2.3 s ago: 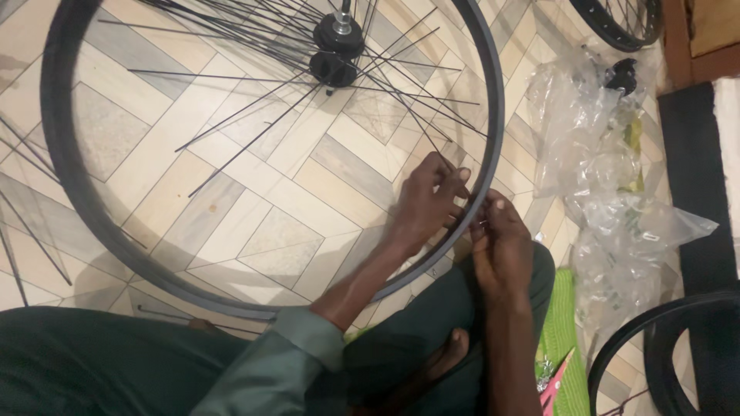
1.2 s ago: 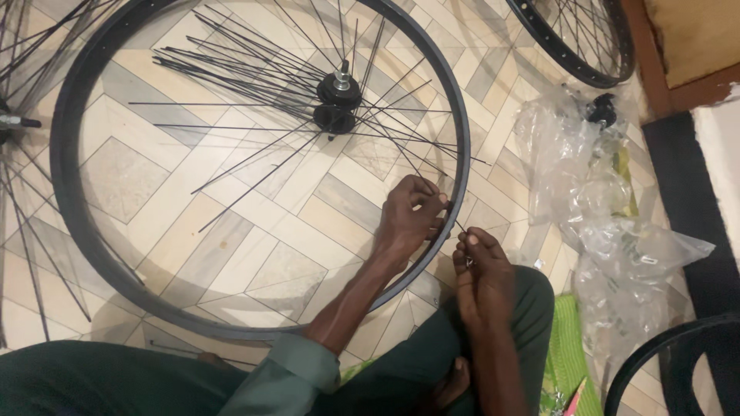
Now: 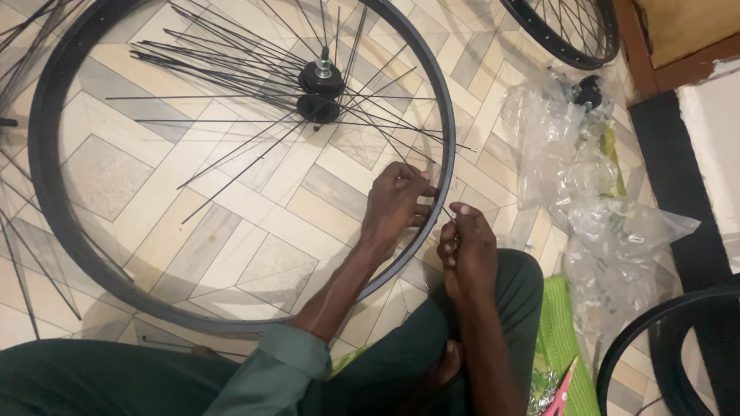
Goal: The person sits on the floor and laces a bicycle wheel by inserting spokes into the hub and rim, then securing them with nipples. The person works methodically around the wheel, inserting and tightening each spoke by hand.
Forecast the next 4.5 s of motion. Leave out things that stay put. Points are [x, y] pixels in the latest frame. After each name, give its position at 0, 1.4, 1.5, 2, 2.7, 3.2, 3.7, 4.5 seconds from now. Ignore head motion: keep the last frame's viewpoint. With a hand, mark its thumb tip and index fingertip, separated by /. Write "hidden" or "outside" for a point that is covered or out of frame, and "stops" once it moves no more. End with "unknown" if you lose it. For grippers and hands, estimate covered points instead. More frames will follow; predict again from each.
black bicycle rim: [243, 141] [230, 171] [230, 175] [227, 177] [234, 184] [235, 195] [224, 191] [218, 178]
black hub with spokes: [319, 92] [277, 96] [277, 93] [278, 91] [279, 91] [270, 100] [263, 95] [238, 113]
thin black spoke: hidden hidden hidden hidden hidden hidden [337, 178] [292, 229]
left hand: [425, 177]/[422, 181] [281, 135]/[275, 134] [284, 129]/[291, 147] [224, 102]/[222, 75] [306, 150]/[304, 72] [323, 124]/[297, 104] [295, 132]/[263, 111] [293, 214]/[260, 191]
right hand: [464, 212]/[454, 210] [388, 263]/[385, 265] [390, 264]/[387, 264] [389, 264]/[382, 264] [400, 271]/[393, 267] [488, 268]/[400, 267] [454, 261]/[389, 260] [395, 264]/[384, 244]

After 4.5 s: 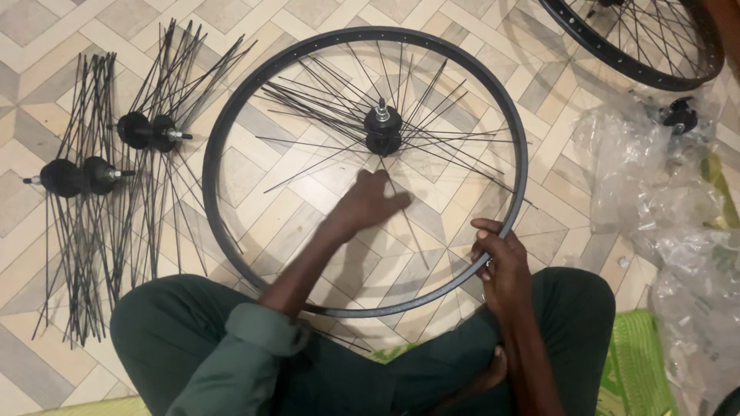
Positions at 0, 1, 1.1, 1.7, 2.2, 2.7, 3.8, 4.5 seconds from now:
black bicycle rim: [365, 171] [358, 144] [355, 142] [343, 141] [326, 136] stops
black hub with spokes: [383, 131] [381, 122] [379, 122] [370, 118] [370, 112] stops
thin black spoke: [404, 214] [440, 174] [440, 176] [435, 169] stops
left hand: [410, 198]/[387, 183] [478, 185]/[477, 190] [474, 182]/[476, 188] [462, 173]/[465, 186] [468, 172]/[462, 196] [463, 172]/[459, 193] [464, 169]/[460, 191] [455, 163]/[455, 191]
right hand: [483, 236]/[474, 225] [521, 178]/[483, 192] [527, 188]/[488, 197] [497, 221]/[492, 217] [504, 212]/[498, 212] [489, 203]/[489, 198] [500, 187]/[480, 192] [496, 191]/[487, 190]

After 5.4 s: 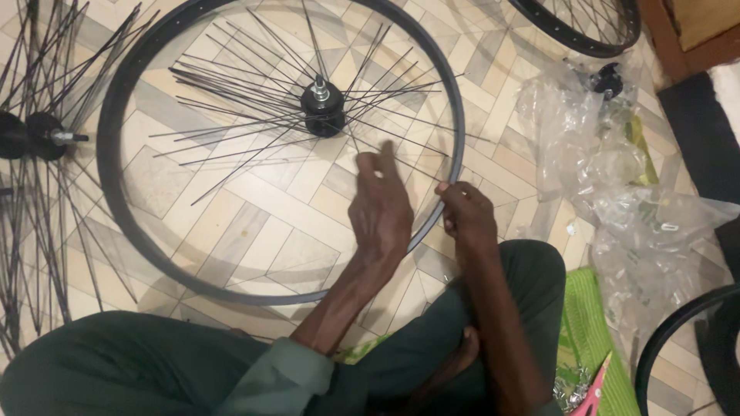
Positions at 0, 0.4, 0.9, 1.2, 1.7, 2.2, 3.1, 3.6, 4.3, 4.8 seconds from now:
black bicycle rim: [281, 144] [294, 138] [280, 144] [277, 145] [274, 145] [264, 147] [261, 145] [259, 146] [265, 150] [280, 156]
black hub with spokes: [323, 110] [320, 106] [313, 102] [313, 98] [309, 97] [314, 105] stops
thin black spoke: [378, 168] [385, 164] [391, 153] [390, 151] [395, 151] [394, 154] [389, 149] [390, 150] [384, 143] hidden
left hand: [396, 173]/[386, 154] [429, 216]/[425, 208] [423, 175]/[424, 182] [424, 177]/[420, 186] [423, 173]/[424, 184] [435, 181]/[432, 195] [428, 175]/[418, 177] [422, 178]/[418, 178] [421, 181]/[416, 178] [296, 104]/[291, 82]
right hand: [444, 186]/[440, 198] [467, 167]/[457, 178] [475, 221]/[472, 208] [470, 212]/[466, 212] [465, 213]/[465, 209] [458, 213]/[459, 207] [467, 193]/[447, 198] [459, 197]/[450, 194] [428, 216]/[410, 222] [414, 226]/[413, 218]

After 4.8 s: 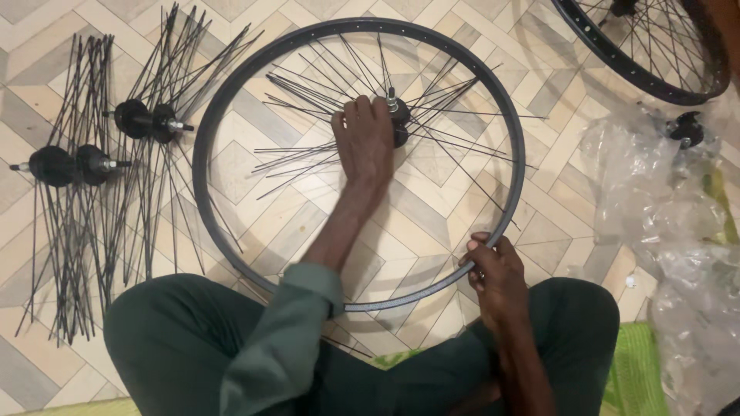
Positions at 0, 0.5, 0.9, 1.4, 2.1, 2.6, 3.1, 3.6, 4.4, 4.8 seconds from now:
black bicycle rim: [358, 164] [370, 166] [371, 164] [368, 164] [372, 161] [373, 153] [366, 157] [362, 157] [349, 155] [348, 156]
thin black spoke: hidden hidden [393, 220] [363, 220] [412, 205] [454, 198] [459, 190] [458, 191] [453, 186] [453, 186]
left hand: [381, 121]/[381, 102] [378, 149]/[372, 126] [407, 158]/[409, 159] [383, 156]/[398, 168] [430, 188]/[430, 167] [497, 221]/[493, 228] [499, 205]/[492, 210] [500, 213]/[492, 213] [489, 197]/[482, 202] [489, 198]/[482, 203]
right hand: [473, 245]/[473, 237] [489, 240]/[485, 233] [496, 236]/[494, 225] [493, 234]/[490, 226] [501, 229]/[496, 220] [517, 225]/[506, 217] [537, 249]/[530, 237] [542, 241]/[537, 239] [520, 236]/[520, 228] [532, 218]/[515, 220]

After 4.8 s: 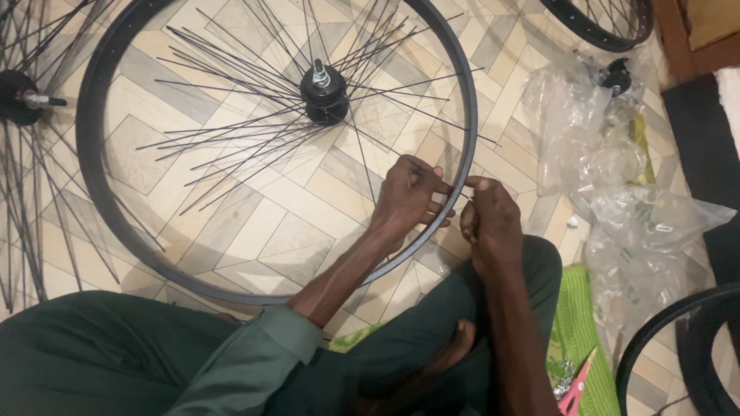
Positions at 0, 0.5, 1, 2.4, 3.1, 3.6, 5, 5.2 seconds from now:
black hub with spokes: [324, 96] [323, 96] [324, 99] [316, 82] [315, 90] stops
thin black spoke: [364, 168] [364, 168] [364, 168] [393, 141] stops
left hand: [439, 167]/[432, 172] [432, 153]/[432, 171] [429, 156]/[434, 177] [423, 171]/[421, 176] [439, 178]/[430, 186] [437, 180]/[428, 187] [433, 173]/[435, 182] [430, 174]/[433, 181]
right hand: [484, 184]/[466, 188] [491, 185]/[470, 186] [484, 188]/[464, 191] [471, 225]/[470, 216] [461, 210]/[464, 204] [459, 203]/[456, 200] [452, 205]/[424, 215] [414, 218]/[416, 207]

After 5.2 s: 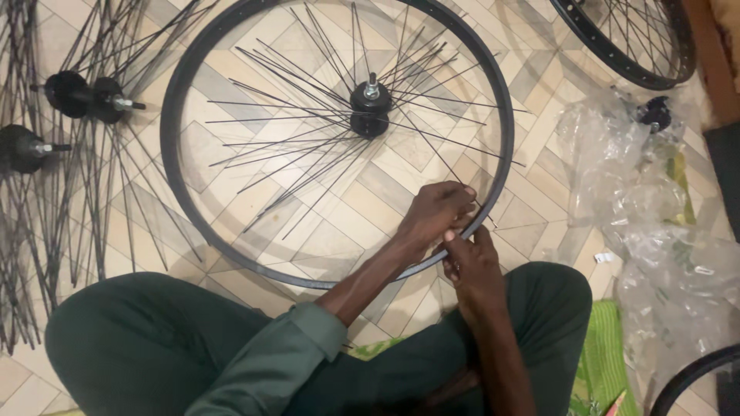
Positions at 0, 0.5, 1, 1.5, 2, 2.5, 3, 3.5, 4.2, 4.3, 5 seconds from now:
black bicycle rim: [336, 133] [341, 128] [343, 130] [353, 135] [361, 139] [366, 140] [368, 142] [368, 150] [367, 158] stops
left hand: [471, 192]/[472, 199] [358, 160]/[353, 133] [353, 156]/[331, 127] [438, 191]/[431, 182] [373, 145]/[367, 151] [403, 151]/[399, 140] [350, 127]/[348, 108] [348, 122]/[351, 99] [342, 144]/[341, 138] [353, 142]/[347, 137] [377, 155]/[387, 160]
right hand: [452, 233]/[454, 223] [447, 229]/[461, 207] [446, 229]/[462, 208] [471, 224]/[485, 201] [486, 219]/[495, 196] [492, 213]/[499, 192] [495, 218]/[501, 196] [498, 221]/[502, 198] [494, 233]/[500, 210] [495, 235]/[501, 212] [500, 234]/[505, 209]

